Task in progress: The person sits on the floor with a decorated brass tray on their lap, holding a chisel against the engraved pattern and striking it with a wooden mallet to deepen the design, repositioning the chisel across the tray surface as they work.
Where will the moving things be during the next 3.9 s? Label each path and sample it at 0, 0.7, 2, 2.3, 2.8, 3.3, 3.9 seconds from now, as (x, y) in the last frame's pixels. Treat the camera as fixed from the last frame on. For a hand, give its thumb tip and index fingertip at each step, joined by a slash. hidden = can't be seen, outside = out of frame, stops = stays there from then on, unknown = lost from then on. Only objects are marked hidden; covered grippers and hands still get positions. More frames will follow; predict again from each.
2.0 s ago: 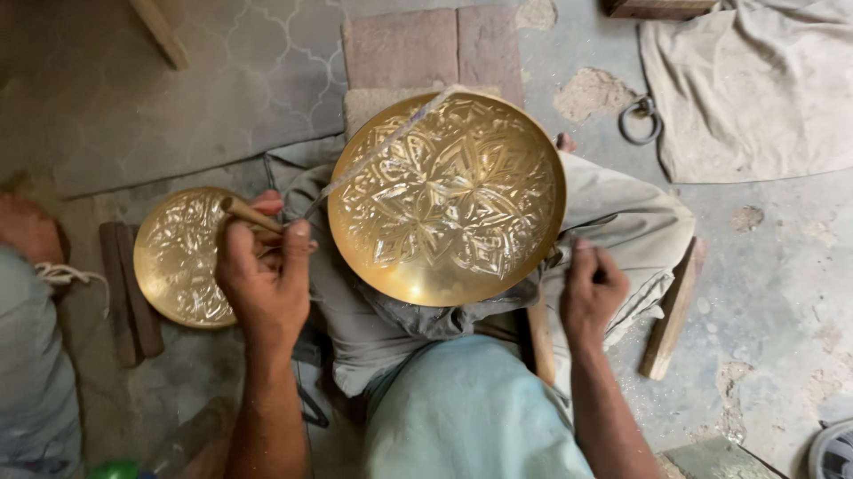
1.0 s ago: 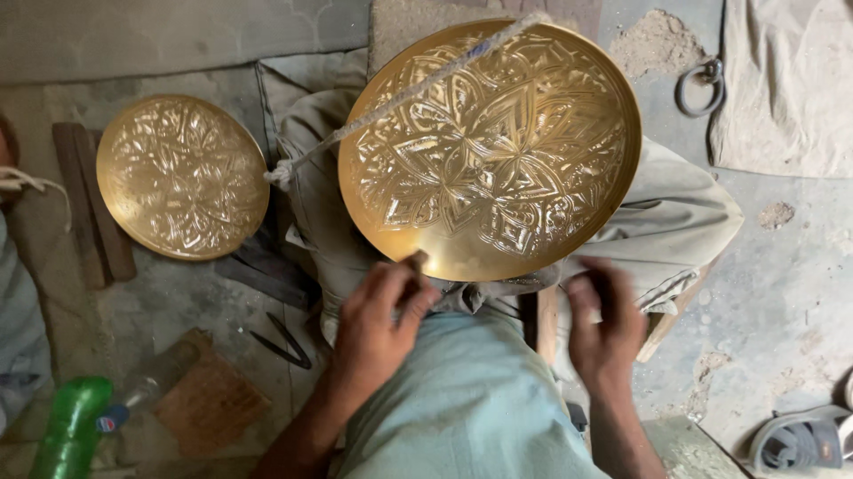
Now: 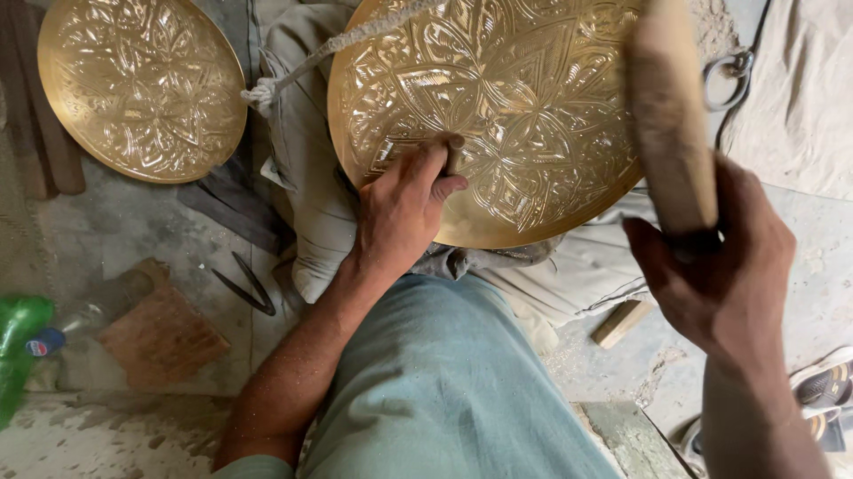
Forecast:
large engraved brass tray: (498, 96) (498, 96) (514, 130) (506, 130) (504, 128) (490, 124) (470, 112)
small metal chisel: (452, 153) (402, 176) (474, 257) (468, 260) (460, 270) (502, 274) (639, 129)
wooden mallet stick: (670, 126) (750, 152) hidden hidden hidden hidden (546, 285)
knotted white rope: (353, 36) (353, 36) (353, 36) (353, 36) (353, 36) (353, 36) (306, 22)
left hand: (464, 180)/(452, 138) (432, 185)/(415, 160) (400, 248)/(358, 206) (396, 250)/(352, 209) (392, 251)/(347, 208) (365, 233)/(311, 172) (268, 27)/(257, 26)
right hand: (641, 231)/(694, 171) (669, 229)/(711, 191) (456, 254)/(464, 236) (449, 254)/(455, 238) (442, 260)/(446, 249) (483, 239)/(492, 225) (648, 89)/(661, 94)

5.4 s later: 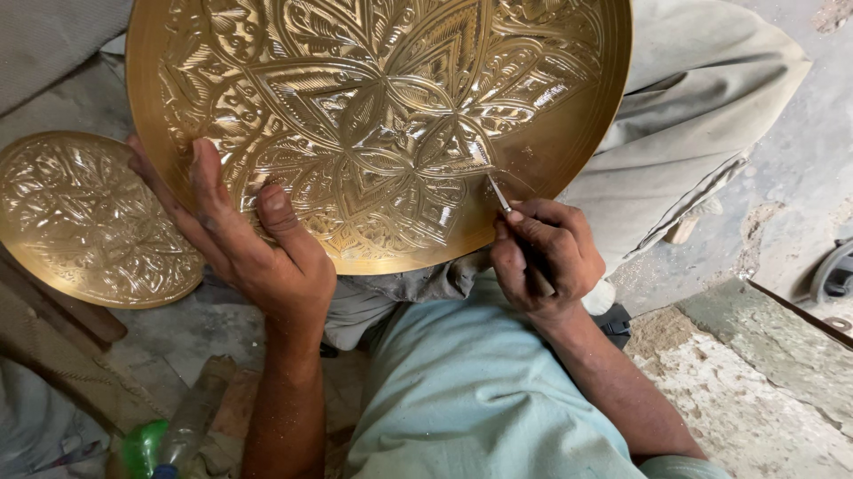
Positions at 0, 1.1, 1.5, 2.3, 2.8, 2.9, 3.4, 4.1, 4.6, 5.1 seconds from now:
large engraved brass tray: (380, 87) (395, 79) (398, 76) (402, 68) (403, 67) (404, 65) (394, 73) stops
small metal chisel: (517, 229) (526, 230) (528, 232) (516, 239) (513, 252) (510, 252) (564, 216) (552, 219) (543, 229) (533, 247)
left hand: (263, 191)/(194, 142) (268, 175)/(219, 133) (270, 167)/(222, 124) (263, 162)/(221, 120) (265, 159)/(225, 119) (265, 156)/(221, 115) (268, 165)/(223, 126) stops
right hand: (510, 223)/(521, 218) (513, 219)/(516, 210) (512, 221)/(514, 211) (500, 225)/(500, 221) (493, 239)/(489, 230) (497, 241)/(493, 232) (544, 206)/(549, 187) (539, 207)/(545, 196) (536, 219)/(540, 213) (526, 237)/(524, 233)

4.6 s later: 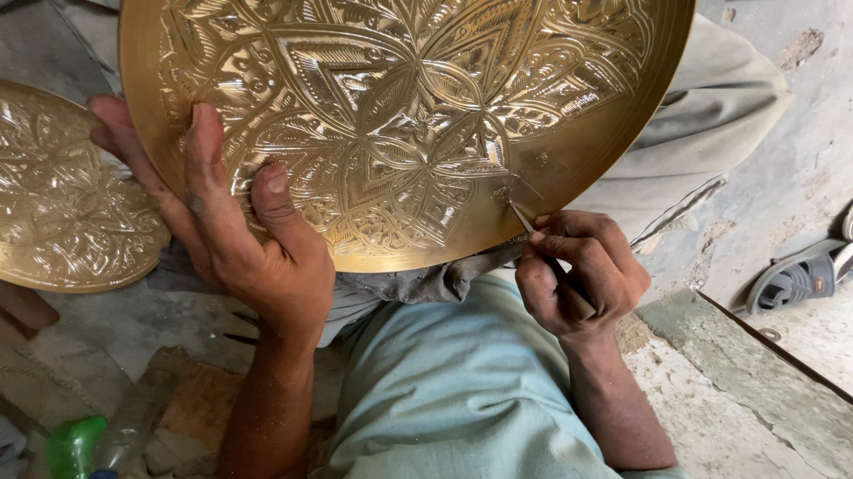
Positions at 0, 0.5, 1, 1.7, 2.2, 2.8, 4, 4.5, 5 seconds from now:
large engraved brass tray: (407, 75) (410, 75) (416, 71) (318, 130) (367, 83) (332, 97) (326, 98) (312, 87) (274, 139)
small metal chisel: (546, 253) (533, 270) (538, 283) (510, 242) (427, 252) (418, 252) (428, 256) (420, 252) (416, 236)
left hand: (256, 169)/(205, 116) (253, 166)/(206, 115) (243, 208)/(111, 205) outside (166, 197)/(184, 165) (169, 203)/(202, 179) (149, 206)/(223, 198) (148, 205)/(227, 218) (132, 180)/(175, 141)
right hand: (539, 242)/(545, 237) (526, 258)/(525, 255) (521, 270)/(520, 260) (497, 247)/(493, 220) (394, 253)/(384, 237) (386, 248)/(383, 235) (397, 250)/(395, 245) (387, 248)/(383, 233) (376, 225)/(378, 209)

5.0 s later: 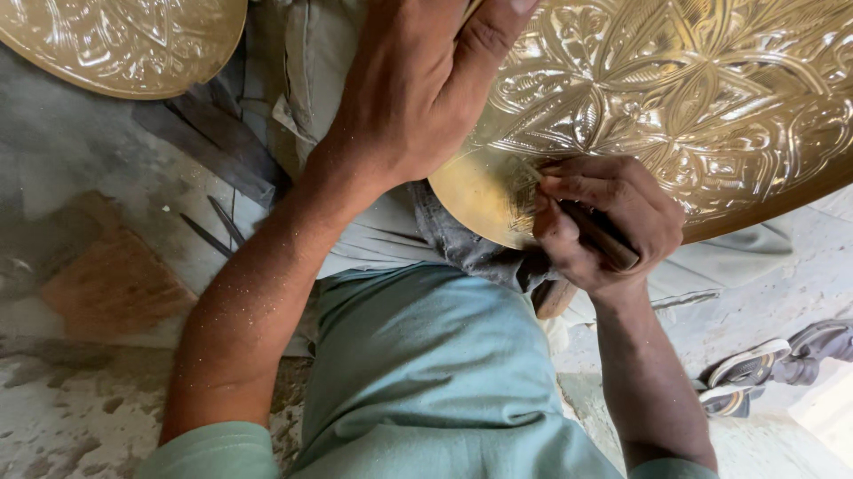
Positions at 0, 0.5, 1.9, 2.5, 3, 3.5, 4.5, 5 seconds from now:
large engraved brass tray: (673, 67) (678, 67) (669, 51) (662, 67) (675, 71) (678, 77) (684, 80) (672, 105)
small metal chisel: (584, 221) (582, 223) (571, 245) (563, 251) (559, 211) (550, 215) (601, 236) (768, 255)
left hand: (495, 14)/(511, 5) (495, 24)/(511, 25) (483, 7)/(505, 7) (472, 19)/(477, 41) outside/(485, 16) outside/(486, 24) (490, 3)/(494, 19) (483, 42)/outside
right hand: (547, 192)/(558, 180) (542, 191)/(559, 184) (518, 217)/(534, 212) (514, 239)/(522, 231) (534, 193)/(545, 177) (520, 191)/(534, 186) (572, 216)/(580, 200) (807, 210)/(782, 188)

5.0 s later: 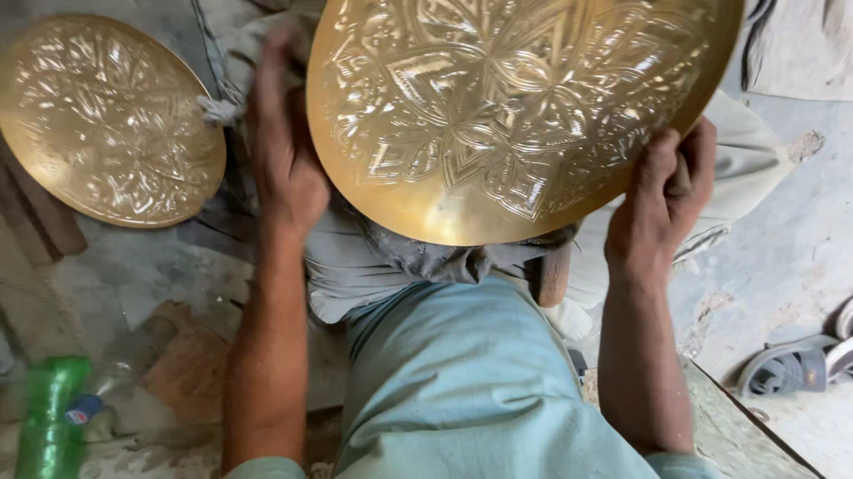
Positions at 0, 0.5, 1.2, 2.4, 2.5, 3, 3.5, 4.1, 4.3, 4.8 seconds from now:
large engraved brass tray: (517, 80) (440, 75) (483, 46) stops
small metal chisel: (678, 173) (669, 51) (810, 178) (213, 169) (251, 223) (368, 187) (373, 172) (397, 163) (384, 153) (398, 148)
wooden mallet stick: (553, 273) (553, 273) (553, 273) (553, 273) (553, 273) (771, 188) outside (482, 62) (451, 7) (490, 30)
right hand: (684, 120)/(668, 107) (634, 33)/(638, 21) (778, 153)/(748, 128) (630, 190)/(613, 193) (582, 221)/(598, 191) (712, 245)/(764, 203) (707, 46)/outside (548, 5)/outside outside (649, 19)/outside

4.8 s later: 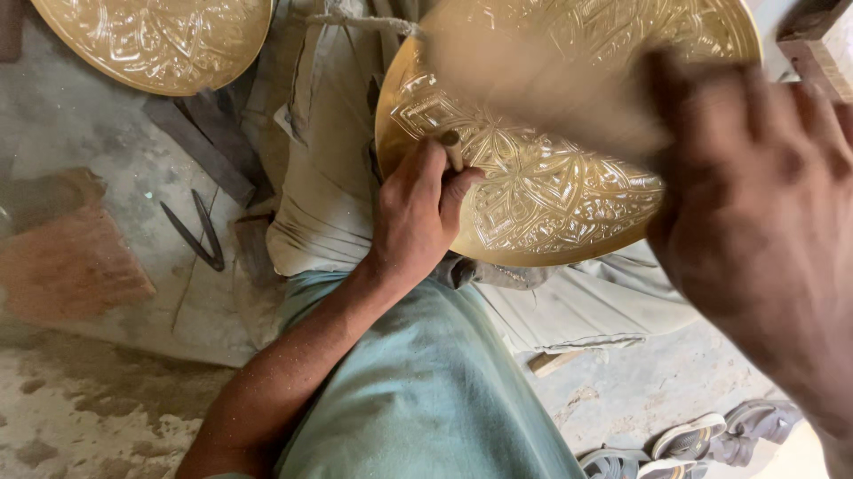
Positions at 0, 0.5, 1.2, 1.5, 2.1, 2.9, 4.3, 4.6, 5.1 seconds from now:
small metal chisel: (453, 152) (468, 169) (469, 176) (467, 178) (464, 173) (454, 187) (400, 139) (470, 148) (476, 158)
wooden mallet stick: (593, 106) (618, 140) (629, 154) (627, 150) (620, 128) (577, 142) (654, 204) (668, 216) (667, 239)
left hand: (482, 170)/(456, 152) (487, 180)/(465, 166) (489, 190)/(465, 176) (486, 195)/(465, 174) (486, 198)/(463, 175) (480, 205)/(452, 194) (434, 173)/(405, 132) (471, 175)/(478, 132) (472, 177)/(479, 146)
right hand: (702, 159)/(665, 55) (689, 172)/(669, 76) (684, 188)/(663, 118) (683, 176)/(667, 97) (671, 187)/(654, 118) (635, 163)/(619, 125) (671, 263)/(686, 185) (663, 278)/(695, 219) (642, 246)/(682, 195)

